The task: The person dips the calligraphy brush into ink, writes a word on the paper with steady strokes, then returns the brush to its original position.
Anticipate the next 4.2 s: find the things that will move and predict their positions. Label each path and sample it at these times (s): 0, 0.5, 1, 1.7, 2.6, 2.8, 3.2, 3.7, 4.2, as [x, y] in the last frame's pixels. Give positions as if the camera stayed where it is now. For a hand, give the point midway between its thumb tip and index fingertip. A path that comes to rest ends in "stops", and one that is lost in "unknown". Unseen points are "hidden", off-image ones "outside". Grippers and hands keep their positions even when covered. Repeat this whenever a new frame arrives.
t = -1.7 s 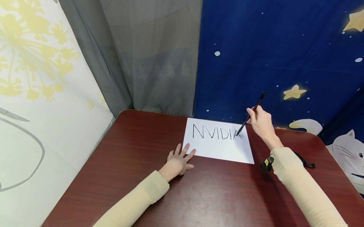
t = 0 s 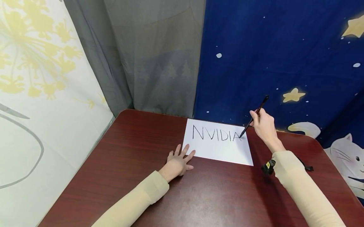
dark calligraphy brush: [254, 117] [255, 115] [258, 112] [265, 106] [284, 97] [290, 95] [303, 93] [312, 95] [321, 98]
right hand: [250, 114] [251, 112] [254, 109] [261, 104] [277, 95] [283, 93] [296, 91] [306, 91] [316, 95]

